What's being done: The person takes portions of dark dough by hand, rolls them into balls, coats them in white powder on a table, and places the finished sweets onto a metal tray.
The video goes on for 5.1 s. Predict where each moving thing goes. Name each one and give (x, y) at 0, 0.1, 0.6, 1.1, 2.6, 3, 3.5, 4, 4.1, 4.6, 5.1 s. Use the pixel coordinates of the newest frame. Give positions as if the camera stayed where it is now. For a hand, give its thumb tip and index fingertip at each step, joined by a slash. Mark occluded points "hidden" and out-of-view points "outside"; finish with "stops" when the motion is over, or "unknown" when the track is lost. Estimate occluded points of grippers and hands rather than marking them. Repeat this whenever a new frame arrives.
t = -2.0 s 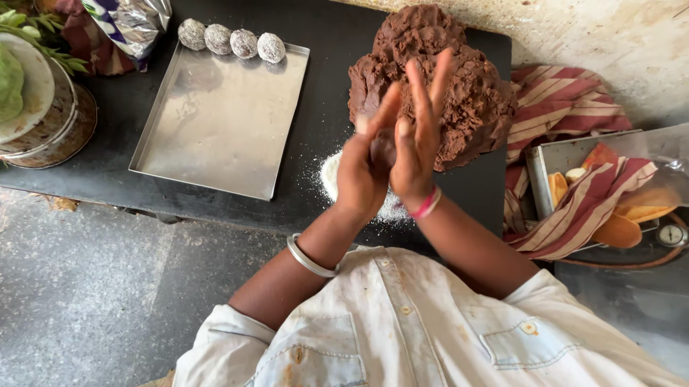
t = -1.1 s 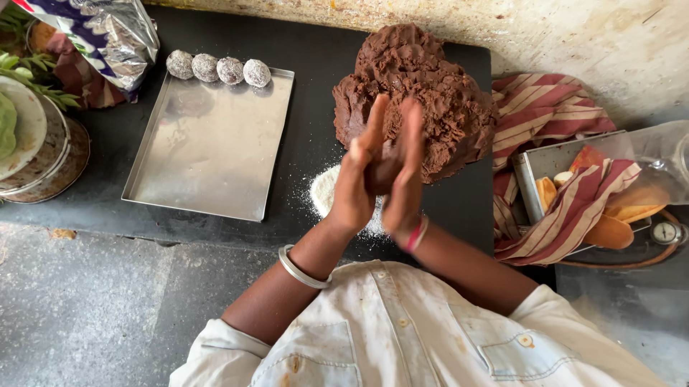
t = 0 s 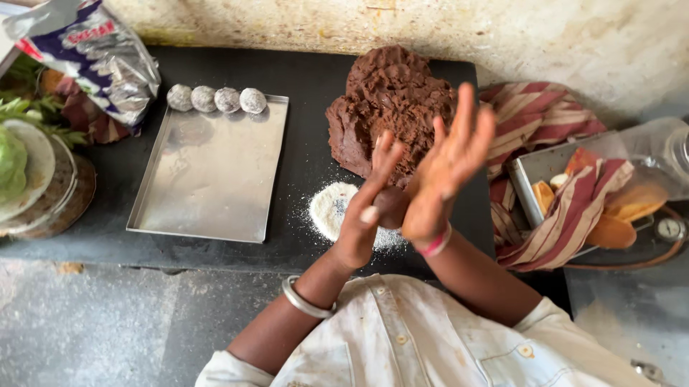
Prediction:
chocolate dough ball: (391, 207) (379, 200) (361, 216) (364, 233) (370, 202) (357, 205) (385, 175) (397, 188) (389, 190) (355, 206) (368, 197)
left hand: (359, 197)/(393, 144) (333, 192)/(368, 130) (333, 205)/(343, 133) (342, 209)/(333, 140) (307, 211)/(356, 148) (301, 210)/(334, 137) (279, 203)/(320, 133) (287, 187)/(307, 147) (291, 186)/(310, 150) (287, 189)/(307, 156) (285, 192)/(304, 158)
right hand: (444, 204)/(481, 133) (415, 201)/(438, 122) (374, 227)/(362, 162) (383, 258)/(377, 180) (407, 186)/(413, 115) (414, 202)/(420, 124) (414, 147)/(379, 131) (419, 164)/(394, 177) (416, 170)/(392, 176) (350, 243)/(343, 211) (372, 217)/(369, 187)

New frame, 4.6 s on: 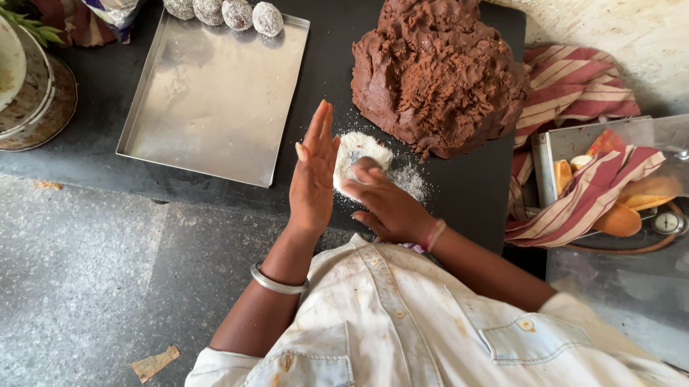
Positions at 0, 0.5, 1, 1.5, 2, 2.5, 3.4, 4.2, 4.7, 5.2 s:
chocolate dough ball: (365, 169) (381, 159) (373, 162) (365, 165) (364, 153) (367, 157) (372, 164) (390, 186) (407, 181) (420, 172)
left hand: (297, 145)/(320, 106) (294, 149)/(317, 108) (295, 145)/(318, 106) (290, 142)/(309, 115) (286, 141)/(308, 124) (300, 131)/(321, 113) (283, 149)/(301, 127) (283, 146)/(304, 129) (298, 144)/(319, 130) (306, 144)/(325, 133)
right hand: (356, 208)/(352, 172) (382, 183)/(382, 149) (330, 167)/(329, 161) (378, 194)/(365, 170) (391, 177)/(390, 170) (342, 171)/(340, 154) (388, 158)/(400, 173) (419, 190)/(411, 177) (402, 181)/(404, 164) (412, 180)/(424, 151)

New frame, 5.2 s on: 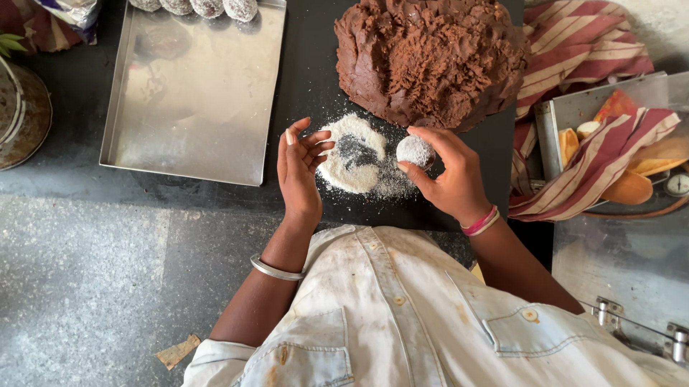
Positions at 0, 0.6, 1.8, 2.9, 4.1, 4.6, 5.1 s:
chocolate dough ball: (413, 153) (386, 165) (251, 17) stops
chocolate dough ball: hidden hidden hidden hidden hidden outside (418, 12)
left hand: (286, 136)/(307, 122) (264, 131)/(290, 118) (211, 115)/(226, 97) (318, 129)/(317, 114) (292, 141)/(288, 126) (306, 148)/(304, 134) (296, 148)/(303, 135)
right hand: (402, 165)/(412, 133) (381, 182)/(366, 159) (259, 74)/(258, 61) (361, 67)/(361, 56) (375, 74)/(359, 40) outside (448, 37)/(436, 7)

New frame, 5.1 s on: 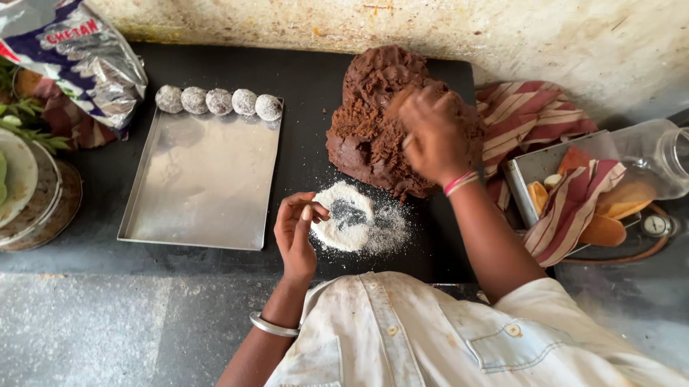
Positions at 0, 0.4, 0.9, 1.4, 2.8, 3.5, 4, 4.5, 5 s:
chocolate dough ball: (403, 105) (436, 98) (430, 99) (424, 99) (442, 87) (431, 95) (437, 122) (421, 148) (346, 170)
left hand: (306, 210)/(312, 199) (311, 210)/(317, 200) (309, 224)/(316, 209) (288, 219)/(290, 197) (300, 189)/(313, 178) (282, 199)/(305, 190) (296, 202)/(316, 196) (315, 196)/(326, 191) (319, 140)/(354, 125)
right hand: (428, 122)/(416, 102) (421, 104)/(438, 73) (402, 120)/(400, 106) (421, 105)/(417, 77) (443, 63)/(431, 75) (430, 65)/(421, 81) (439, 101)/(433, 99) (439, 109)/(422, 139) (379, 200)/(371, 119)

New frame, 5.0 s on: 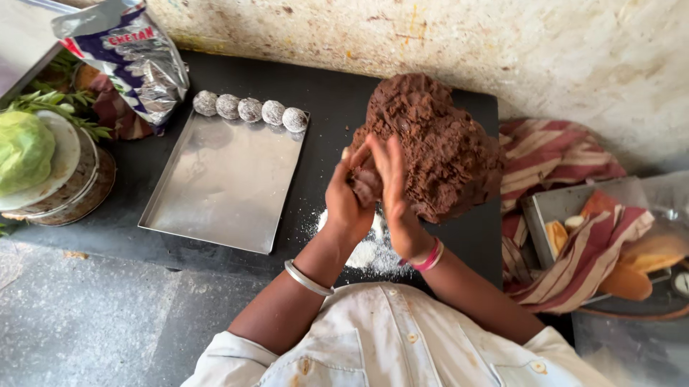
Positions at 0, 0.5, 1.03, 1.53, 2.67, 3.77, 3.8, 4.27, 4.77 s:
chocolate dough ball: (366, 183) (393, 204) (397, 198) (381, 214) (409, 205) (396, 219) (394, 218) (389, 226) (389, 233)
left hand: (343, 154)/(377, 143) (371, 176)/(394, 142) (366, 195)/(397, 162) (363, 187)/(395, 153) (379, 210)/(411, 141) (373, 214)/(393, 178) (368, 216)/(389, 176) (371, 215)/(389, 185) (385, 210)/(400, 196)
right hand: (396, 210)/(394, 136) (427, 220)/(437, 145) (448, 168)/(465, 107) (426, 214)/(460, 154) (422, 176)/(482, 139) (430, 208)/(434, 154) (425, 205)/(423, 153) (419, 210)/(416, 163) (412, 217)/(413, 176)

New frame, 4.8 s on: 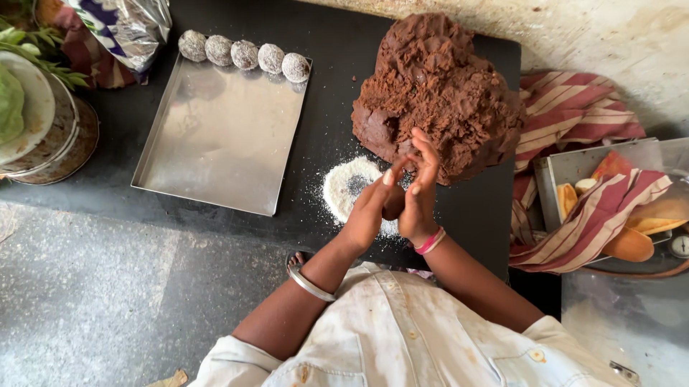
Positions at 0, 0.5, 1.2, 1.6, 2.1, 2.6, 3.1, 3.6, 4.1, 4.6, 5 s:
chocolate dough ball: (393, 201) (379, 204) (374, 206) (375, 203) (386, 173) (386, 186) (379, 195) (389, 210) (372, 215) (385, 195) (416, 158)
left hand: (388, 176)/(403, 159) (373, 173)/(392, 161) (370, 176)/(395, 174) (336, 177)/(371, 163) (335, 189)/(378, 139) (356, 189)/(358, 121) (309, 185)/(336, 97) (338, 171)/(377, 113) (330, 171)/(364, 115) (298, 158)/(357, 99) (283, 167)/(309, 128)
right hand: (419, 185)/(419, 137) (393, 194)/(390, 146) (385, 202)/(382, 155) (401, 186)/(392, 147) (445, 140)/(430, 74) (444, 187)/(430, 106) (400, 213)/(398, 142) (406, 229)/(394, 156) (409, 245)/(389, 173) (409, 193)/(398, 137) (431, 128)/(419, 140)

